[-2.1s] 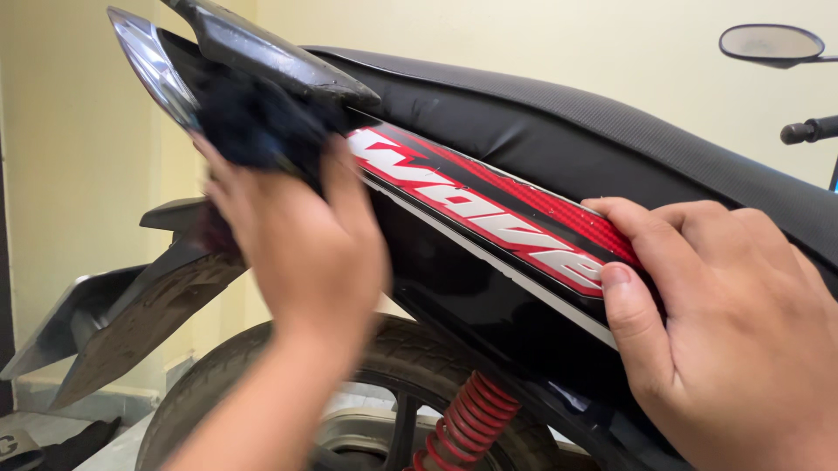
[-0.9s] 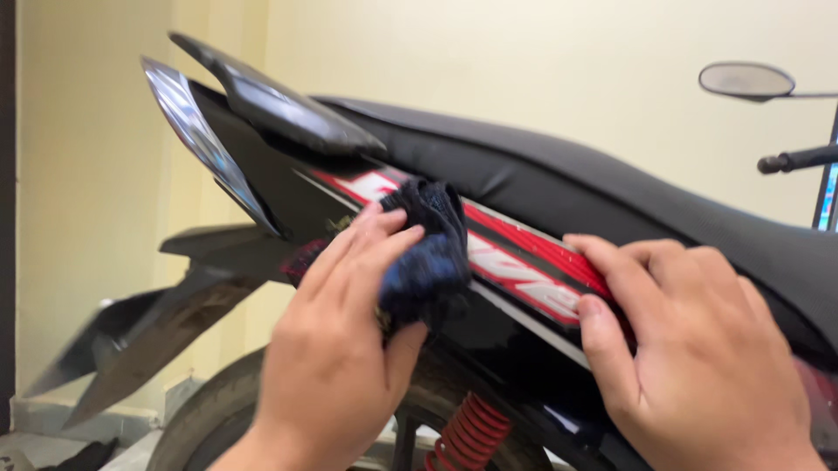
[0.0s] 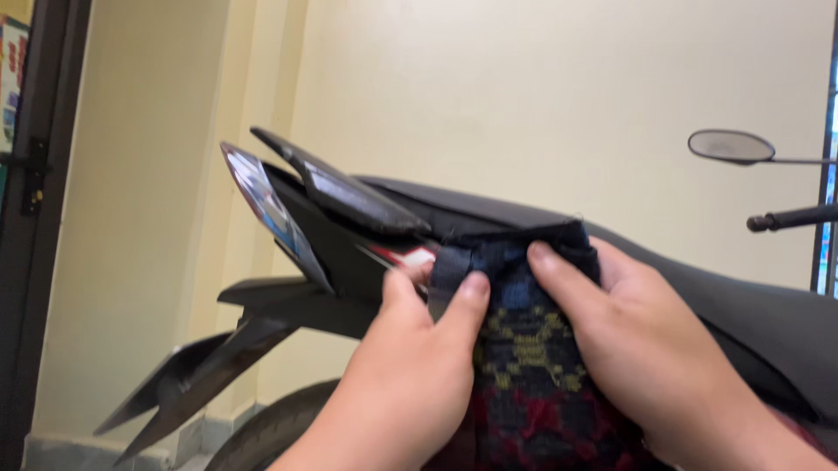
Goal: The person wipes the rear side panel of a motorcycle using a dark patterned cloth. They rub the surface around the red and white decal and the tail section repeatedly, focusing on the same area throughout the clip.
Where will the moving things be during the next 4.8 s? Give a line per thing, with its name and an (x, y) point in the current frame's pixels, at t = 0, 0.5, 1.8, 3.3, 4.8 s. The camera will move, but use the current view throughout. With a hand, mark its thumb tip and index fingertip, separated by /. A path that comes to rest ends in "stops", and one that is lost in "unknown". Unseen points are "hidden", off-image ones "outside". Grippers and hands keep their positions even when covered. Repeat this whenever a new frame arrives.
dark patterned cloth: (530, 347) (542, 366) (435, 303) (426, 288) (432, 319)
left hand: (479, 286)/(438, 268) (482, 258)/(498, 274) (418, 238)/(400, 201) (502, 376)/(478, 284) (522, 370)/(436, 302)
right hand: (539, 256)/(510, 271) (555, 262)/(485, 284) (468, 284)/(471, 246) (626, 345)/(606, 337) (623, 346)/(608, 333)

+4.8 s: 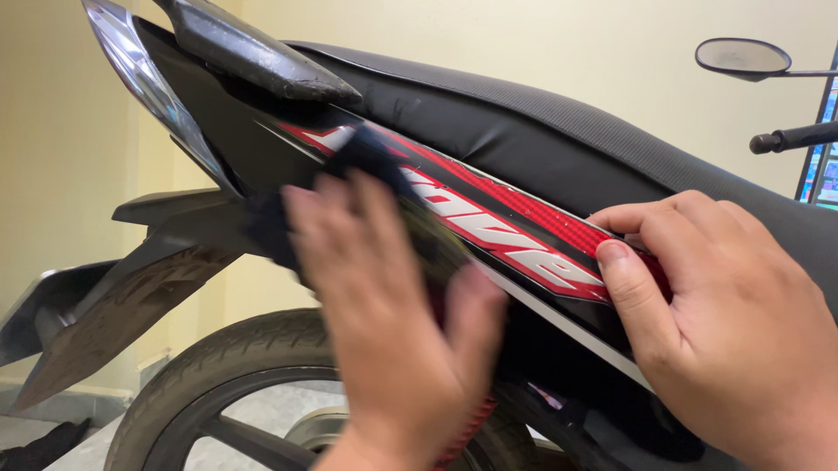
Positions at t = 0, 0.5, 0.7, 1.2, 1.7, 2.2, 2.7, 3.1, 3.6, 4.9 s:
dark patterned cloth: (367, 216) (443, 253) (304, 174) (321, 174) (356, 202) (437, 217) (413, 208) (412, 246) (423, 248) (332, 193)
left hand: (488, 283)/(372, 192) (508, 387)/(517, 262) (354, 282)/(339, 152) (367, 287)/(360, 150) (393, 309)/(410, 187) (481, 347)/(520, 228) (486, 316)/(506, 206) (532, 328)/(491, 214) (537, 293)/(421, 198) (428, 227)/(330, 159)

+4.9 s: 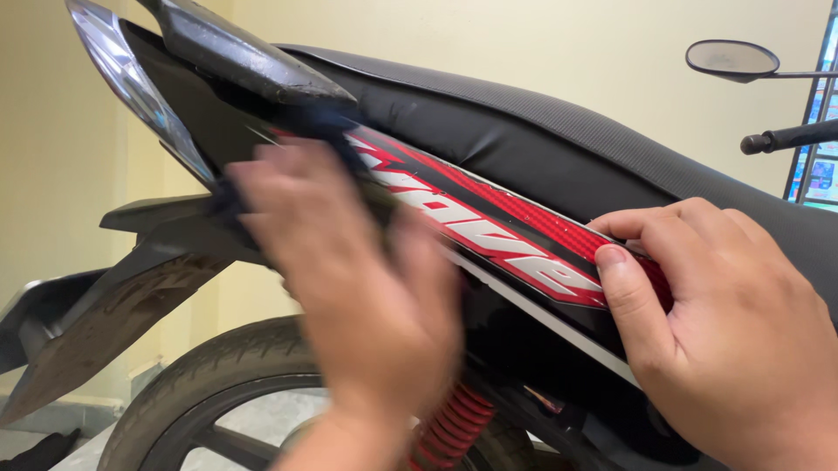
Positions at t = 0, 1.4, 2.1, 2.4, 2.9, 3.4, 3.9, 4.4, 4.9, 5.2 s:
dark patterned cloth: (321, 196) (264, 179) (425, 228) (327, 167) (293, 177) (273, 168) (281, 183) (275, 164) (238, 164) (307, 194)
left hand: (420, 231)/(319, 162) (362, 240)/(309, 135) (524, 308)/(527, 211) (392, 249)/(393, 156) (370, 235)/(341, 147) (349, 221)/(315, 131) (349, 239)/(330, 148) (339, 186)/(258, 108) (294, 175)/(196, 139) (392, 236)/(282, 165)

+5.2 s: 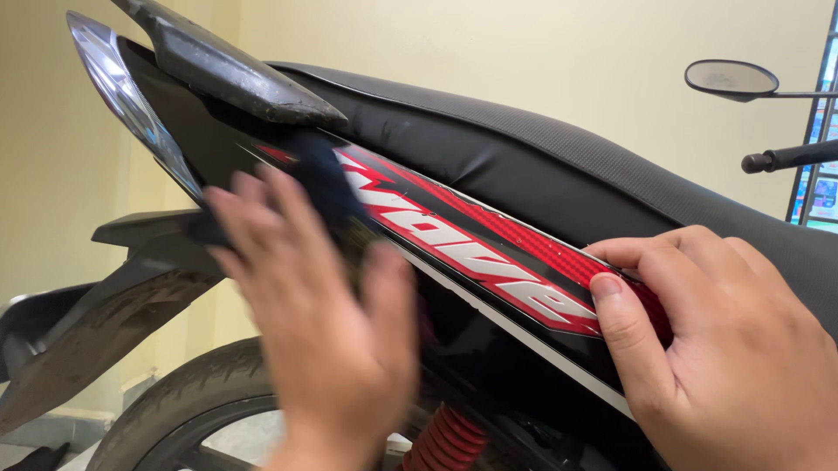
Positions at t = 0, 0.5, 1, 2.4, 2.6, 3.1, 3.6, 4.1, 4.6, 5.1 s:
dark patterned cloth: (301, 216) (263, 194) (258, 183) (245, 175) (386, 275) (366, 218) (402, 196) (463, 224) (466, 241) (440, 258)
left hand: (387, 258)/(276, 186) (328, 220)/(217, 163) (332, 201)/(214, 152) (308, 201)/(210, 134) (460, 375)/(429, 258) (416, 334)/(435, 217) (460, 296)/(488, 192) (525, 322)/(552, 226) (534, 346)/(562, 242) (512, 364)/(524, 272)

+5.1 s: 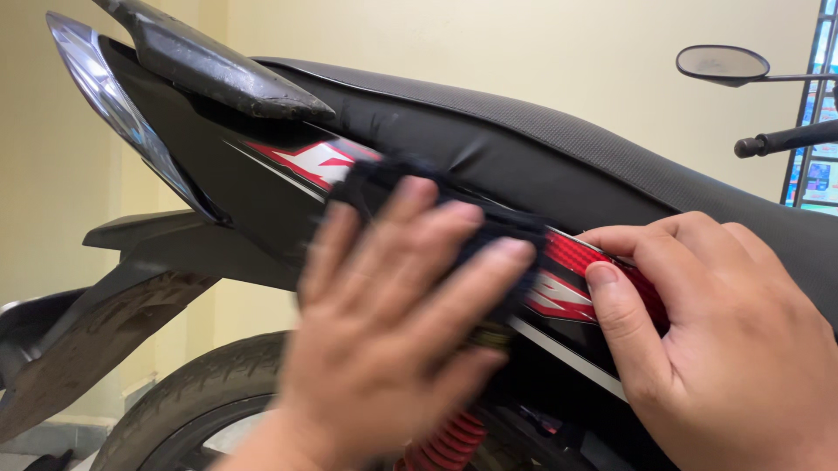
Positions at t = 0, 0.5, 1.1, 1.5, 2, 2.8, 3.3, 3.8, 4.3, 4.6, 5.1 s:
dark patterned cloth: (432, 249) (279, 185) (224, 182) (213, 171) (230, 181) (232, 180) (219, 178) (294, 200) (322, 185) (454, 224) (442, 252)
left hand: (507, 351)/(516, 259) (365, 248)/(293, 157) (292, 209)/(188, 160) (281, 194)/(173, 127) (307, 202)/(198, 150) (296, 234)/(226, 147) (276, 226)/(210, 134) (339, 276)/(336, 178) (347, 264)/(372, 176) (553, 307)/(563, 214) (544, 327)/(550, 232)

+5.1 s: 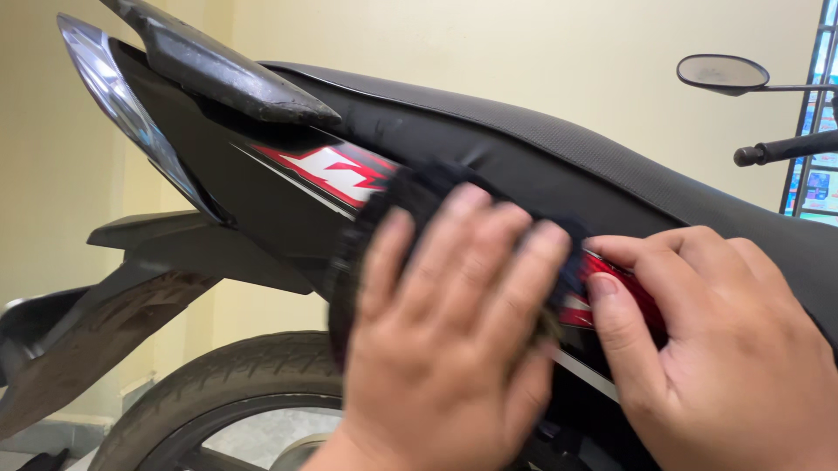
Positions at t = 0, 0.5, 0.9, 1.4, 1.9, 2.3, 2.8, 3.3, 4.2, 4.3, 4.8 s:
dark patterned cloth: (452, 255) (333, 233) (247, 167) (229, 166) (224, 162) (277, 205) (312, 200) (350, 198) (445, 240) (436, 250) (435, 249)
left hand: (554, 333)/(560, 237) (424, 272)/(324, 196) (309, 183)/(203, 123) (298, 186)/(195, 139) (286, 171)/(181, 135) (354, 271)/(284, 166) (370, 297)/(356, 186) (393, 300)/(418, 194) (540, 343)/(564, 240) (474, 357)/(524, 261) (503, 356)/(538, 254)
right hand: (608, 285)/(596, 257) (614, 283)/(589, 253) (614, 283)/(592, 254) (613, 282)/(589, 255) (611, 282)/(588, 252) (611, 284)/(592, 255) (614, 284)/(590, 254) (613, 288)/(589, 258) (603, 287)/(595, 248) stops

